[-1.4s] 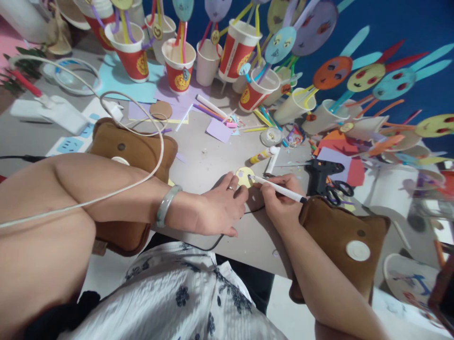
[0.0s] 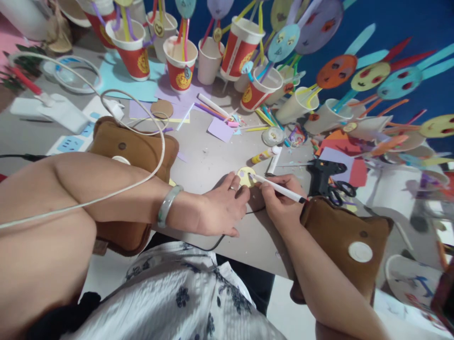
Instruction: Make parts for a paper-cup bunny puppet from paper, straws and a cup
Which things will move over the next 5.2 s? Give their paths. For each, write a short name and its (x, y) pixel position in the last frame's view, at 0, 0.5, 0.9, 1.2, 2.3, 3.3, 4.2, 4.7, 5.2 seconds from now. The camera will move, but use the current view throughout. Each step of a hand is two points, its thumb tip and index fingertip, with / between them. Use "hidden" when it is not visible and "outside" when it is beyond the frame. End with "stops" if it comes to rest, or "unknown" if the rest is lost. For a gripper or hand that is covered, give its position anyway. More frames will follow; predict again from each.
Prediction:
right hand: (263, 182)/(266, 183) (262, 183)/(266, 182) (264, 182)/(268, 182) (264, 181)/(266, 181) (265, 182)/(269, 183) (268, 181)/(272, 184) stops

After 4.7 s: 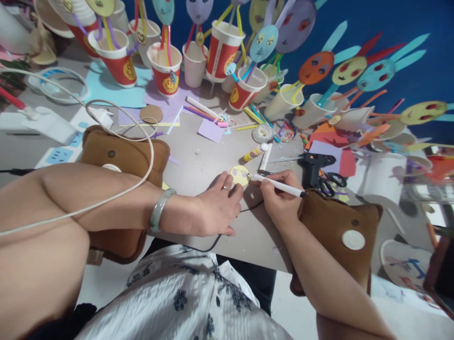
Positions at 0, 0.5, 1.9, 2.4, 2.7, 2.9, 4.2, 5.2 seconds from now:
white marker pen with black end: (279, 185) (276, 185) (287, 188) (290, 188) (288, 187) (284, 187) (276, 189) (273, 187)
right hand: (264, 179)/(267, 181) (262, 179)/(266, 182) (270, 179)/(275, 181) (278, 179)/(276, 169) (269, 181)/(270, 169) (257, 182)/(260, 183) (253, 185)/(254, 186) (252, 184)/(252, 187)

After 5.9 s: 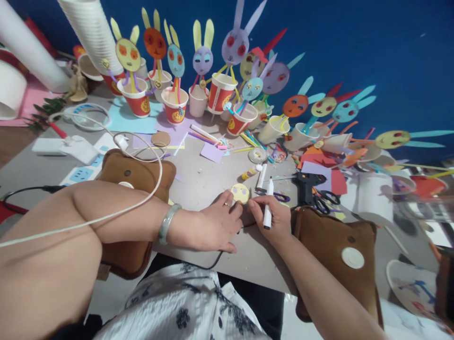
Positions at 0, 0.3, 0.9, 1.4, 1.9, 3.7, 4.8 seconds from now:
right hand: (250, 201)/(250, 205) (250, 202)/(251, 205) (250, 202)/(250, 205) (250, 201)/(250, 205) (250, 202)/(250, 206) (261, 203)/(259, 194) (251, 203)/(253, 200)

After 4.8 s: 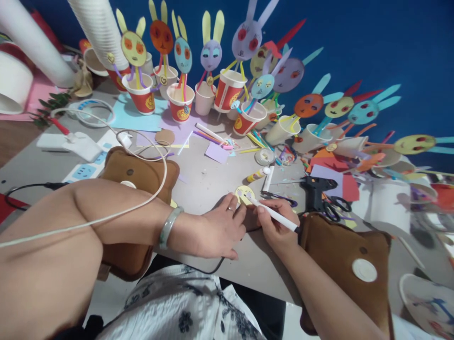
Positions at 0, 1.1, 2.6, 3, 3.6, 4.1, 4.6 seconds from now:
white marker pen with black end: (274, 214) (274, 216) (267, 220) (261, 218) stops
right hand: (257, 208)/(258, 204) (256, 209)/(260, 205) (252, 212)/(254, 210) (250, 211)/(250, 209) (248, 211)/(248, 209) stops

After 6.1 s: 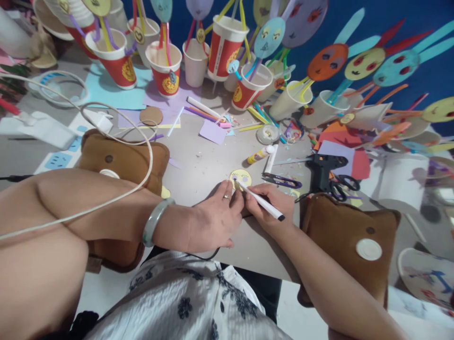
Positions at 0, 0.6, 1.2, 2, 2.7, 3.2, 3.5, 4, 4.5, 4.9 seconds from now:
white marker pen with black end: (260, 201) (263, 201) (271, 202) (268, 200) (268, 199) (270, 200) (270, 200) (270, 199) (279, 200) (271, 202)
right hand: (247, 194)/(247, 192) (250, 193)/(250, 192) (256, 191)/(259, 192) (252, 191)/(255, 192) (253, 190)/(255, 191) (255, 190)/(257, 192) (256, 190)/(258, 191) (256, 190)/(257, 192) (264, 190)/(267, 190) (255, 194)/(257, 191)

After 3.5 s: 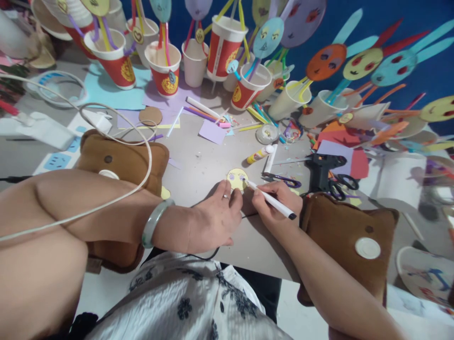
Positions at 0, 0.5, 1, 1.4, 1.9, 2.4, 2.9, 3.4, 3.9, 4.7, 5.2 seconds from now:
white marker pen with black end: (270, 199) (269, 199) (279, 200) (271, 201) (263, 200) (263, 201) (262, 200) (261, 201) (261, 202) (262, 201) (278, 202)
left hand: (231, 237)/(229, 209) (231, 237)/(229, 208) (231, 238)/(230, 209) (231, 240)/(233, 207) (229, 241)/(235, 206) (229, 240)/(237, 207) (230, 241)/(235, 208) (228, 239)/(236, 208) (229, 239)/(238, 204) (228, 239)/(236, 207) (230, 241)/(235, 211)
right hand: (255, 189)/(258, 191) (255, 190)/(257, 192) (263, 190)/(267, 190) (255, 194)/(257, 191) (251, 194)/(252, 192) (249, 194)/(250, 193) (247, 193)/(248, 192) (246, 193)/(248, 192) (247, 194)/(248, 194) (248, 194)/(249, 193) (260, 193)/(264, 191)

